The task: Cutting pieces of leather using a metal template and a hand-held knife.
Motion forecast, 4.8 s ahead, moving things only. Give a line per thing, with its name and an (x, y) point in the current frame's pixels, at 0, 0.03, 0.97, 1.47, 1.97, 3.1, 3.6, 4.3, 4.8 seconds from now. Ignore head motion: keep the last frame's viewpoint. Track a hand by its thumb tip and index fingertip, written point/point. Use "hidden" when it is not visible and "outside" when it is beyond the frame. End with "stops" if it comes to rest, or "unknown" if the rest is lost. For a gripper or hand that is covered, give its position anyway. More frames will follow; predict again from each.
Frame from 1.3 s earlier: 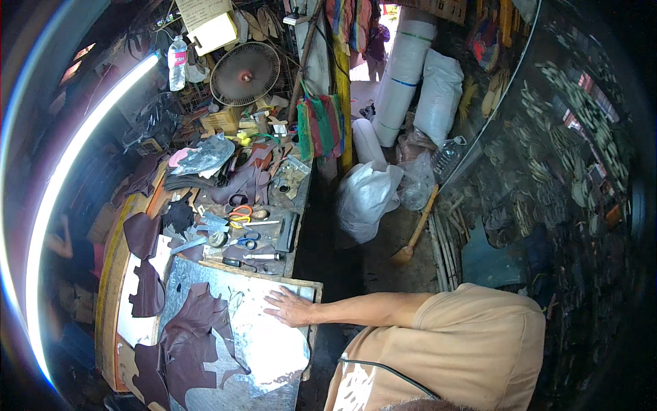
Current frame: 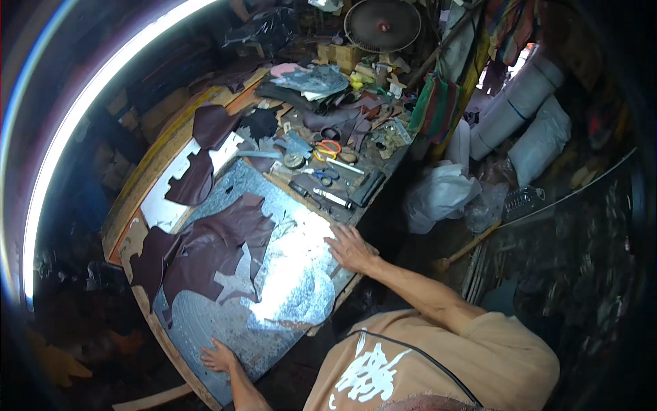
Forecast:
left hand: (213, 339)/(201, 350) (213, 340)/(201, 350) (212, 343)/(197, 351) (213, 339)/(202, 350) (215, 342)/(203, 351) (228, 309)/(233, 301) (258, 343)/(263, 331) (307, 364)/(312, 355) (312, 363)/(316, 352)
right hand: (331, 251)/(326, 238) (331, 252)/(326, 238) (322, 252)/(318, 240) (331, 250)/(327, 236) (333, 251)/(328, 237) (476, 354)/(476, 350) (451, 362)/(450, 360) (403, 338)/(399, 340) (404, 344)/(398, 347)

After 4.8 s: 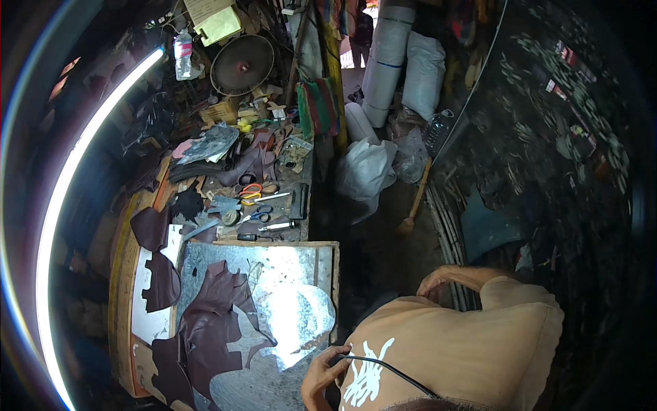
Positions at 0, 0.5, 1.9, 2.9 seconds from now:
left hand: (350, 359)/(348, 350) (348, 360)/(346, 350) (342, 366)/(335, 348) (344, 367)/(335, 344)
right hand: (416, 297)/(415, 304) (421, 306)/(413, 303) (415, 313)/(408, 304) (415, 312)/(407, 303)

